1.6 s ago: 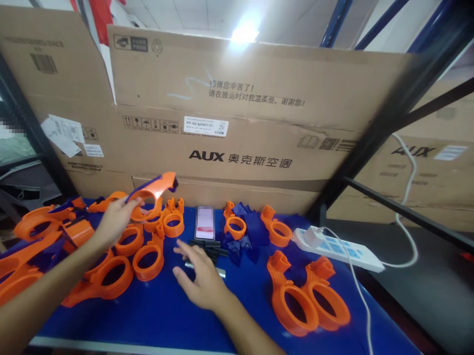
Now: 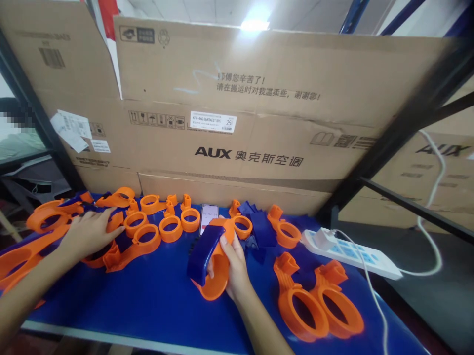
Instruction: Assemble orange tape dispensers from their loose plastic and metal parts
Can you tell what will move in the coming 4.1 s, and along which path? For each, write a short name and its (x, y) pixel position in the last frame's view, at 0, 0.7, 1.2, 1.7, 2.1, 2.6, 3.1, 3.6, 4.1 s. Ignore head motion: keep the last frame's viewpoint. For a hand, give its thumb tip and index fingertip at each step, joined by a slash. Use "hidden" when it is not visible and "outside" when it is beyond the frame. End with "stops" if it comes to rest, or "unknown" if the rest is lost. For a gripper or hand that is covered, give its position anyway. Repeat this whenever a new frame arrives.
orange tape dispenser body: (213, 258) (215, 257) (217, 257) (215, 256) (214, 257) (215, 256) (241, 246) stops
orange tape dispenser with cutter: (102, 242) (131, 277) (132, 262) (106, 256) stops
orange tape dispenser body: (50, 214) (50, 214) (50, 214) (53, 201) (55, 192) (57, 183) (143, 232) (154, 255) (152, 240)
orange tape dispenser with cutter: hidden hidden hidden hidden hidden (72, 195) (140, 283) (171, 302) (154, 277)
orange dispenser frame: (141, 242) (142, 230) stops
blue plastic guard: (203, 253) (205, 251) (207, 251) (205, 251) (203, 252) (205, 251) (235, 238) stops
blue plastic guard: hidden hidden hidden hidden hidden (80, 190) (152, 250) (171, 270) (161, 255)
left hand: (122, 223)/(113, 208) (151, 253)/(159, 231) (153, 252)/(159, 233) unknown
right hand: (222, 233)/(216, 220) (223, 233)/(219, 220) (223, 234)/(219, 222) (222, 234)/(217, 224) (221, 234)/(219, 220) (223, 234)/(217, 227) (255, 228)/(248, 219) (258, 227)/(253, 218) (256, 227)/(250, 220)

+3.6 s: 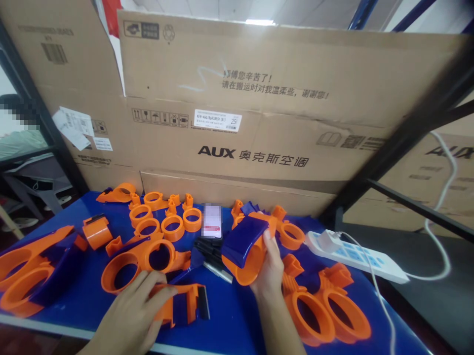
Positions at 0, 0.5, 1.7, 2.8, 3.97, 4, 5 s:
orange tape dispenser body: (249, 248) (247, 248) (229, 250) (216, 266) (203, 251) (200, 250) (213, 263)
orange tape dispenser body: (157, 255) (154, 240) (142, 237) stops
orange tape dispenser with cutter: (174, 304) (156, 278) (140, 271) stops
blue plastic guard: (243, 241) (241, 240) (215, 239) (218, 244) (216, 232) (219, 235) (270, 231)
blue plastic guard: (174, 271) (164, 256) (148, 248) stops
left hand: (149, 309)/(177, 286) (143, 285)/(157, 266) (227, 246)/(221, 219) (217, 228)/(216, 221) (193, 214)/(203, 229) (193, 214)/(203, 229) (216, 230)/(214, 228)
right hand: (264, 229)/(259, 219) (261, 229)/(255, 221) (238, 232)/(235, 217) (225, 236)/(226, 252) (221, 244)/(220, 237) (223, 242)/(223, 235) (272, 230)/(272, 226)

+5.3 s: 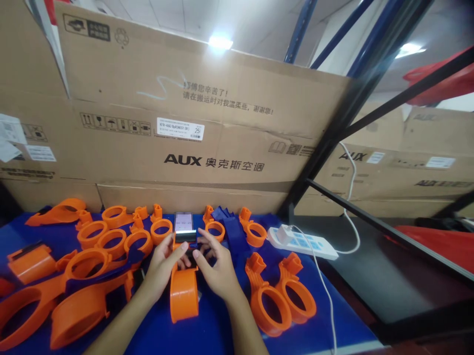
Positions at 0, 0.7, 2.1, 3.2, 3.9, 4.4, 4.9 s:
orange tape dispenser body: (183, 280) (183, 285) (180, 297) (178, 297) (146, 285) (175, 297) (165, 291)
left hand: (188, 243)/(187, 236) (190, 245)/(187, 242) (189, 244)/(188, 249) (189, 245)/(190, 244) (150, 228)/(162, 229) (184, 244)/(190, 248) unknown
right hand: (197, 250)/(198, 230) (196, 254)/(193, 232) (193, 259)/(187, 240) (191, 257)/(187, 243) (188, 262)/(186, 265) (191, 255)/(189, 243) (213, 240)/(216, 242)

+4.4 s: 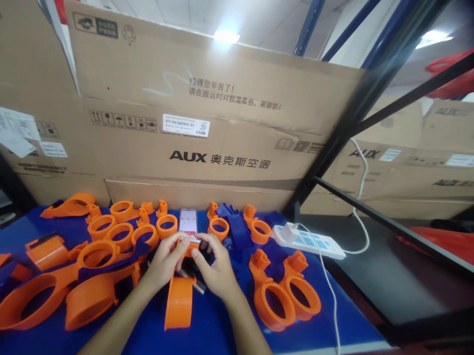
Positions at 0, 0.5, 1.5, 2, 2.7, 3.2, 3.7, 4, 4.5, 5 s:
orange tape dispenser body: (180, 287) (171, 282) (152, 271) (160, 273) (212, 233) (165, 221) (130, 216) stops
orange tape dispenser body: (98, 256) (98, 256) (98, 256) (98, 256) (98, 256) (98, 256) (98, 256) (95, 245) (149, 217) (177, 274)
orange tape dispenser with cutter: (96, 297) (96, 297) (96, 297) (96, 297) (96, 297) (105, 283) (99, 288) (86, 285) stops
blue plastic guard: (105, 268) (105, 268) (105, 268) (105, 268) (105, 268) (105, 268) (105, 268) (102, 261) (139, 250) (201, 270)
right hand: (195, 248)/(194, 237) (217, 234)/(220, 237) (192, 278)/(188, 274) (190, 278)/(188, 274) (221, 243)/(222, 227) (161, 231)/(169, 217) (127, 219)/(133, 202) (121, 277)/(119, 239) (178, 243)/(180, 226) (210, 252)/(199, 241)

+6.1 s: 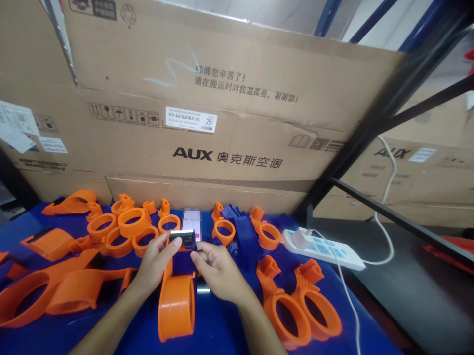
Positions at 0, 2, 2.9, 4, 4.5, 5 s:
orange tape dispenser body: (177, 294) (182, 278) (185, 286) (180, 289) (174, 290) (180, 295)
blue plastic guard: (185, 262) (247, 230) (265, 289) stops
left hand: (182, 236)/(185, 238) (173, 229)/(181, 240) (186, 238)/(186, 242) (183, 236)/(184, 244) (186, 240)/(186, 241) (188, 242)/(187, 242)
right hand: (190, 251)/(193, 262) (257, 226)/(255, 221) (194, 250)/(194, 232) (193, 250)/(188, 234) (192, 252)/(184, 238) (192, 253)/(190, 234)

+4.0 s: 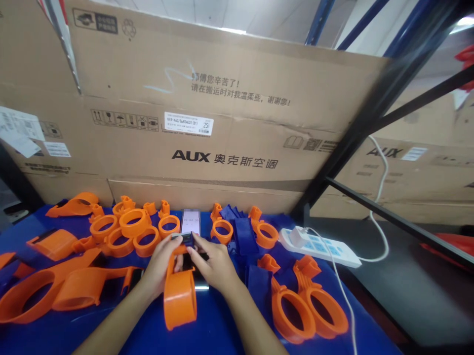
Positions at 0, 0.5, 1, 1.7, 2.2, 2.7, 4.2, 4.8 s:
orange tape dispenser body: (180, 287) (175, 287) (180, 292) (171, 292) (178, 297) (146, 280) (137, 275) (158, 285)
left hand: (182, 235)/(184, 244) (185, 239)/(186, 240) (187, 241)/(187, 242) (182, 239)/(182, 240) (189, 241)/(191, 239) (152, 227)/(158, 228) (140, 222)/(144, 224) (157, 226)/(165, 225)
right hand: (192, 249)/(188, 234) (192, 251)/(183, 238) (191, 252)/(189, 234) (238, 235)/(235, 236) (195, 254)/(189, 236) (202, 248)/(201, 245) (210, 239)/(210, 242) (192, 264)/(188, 264)

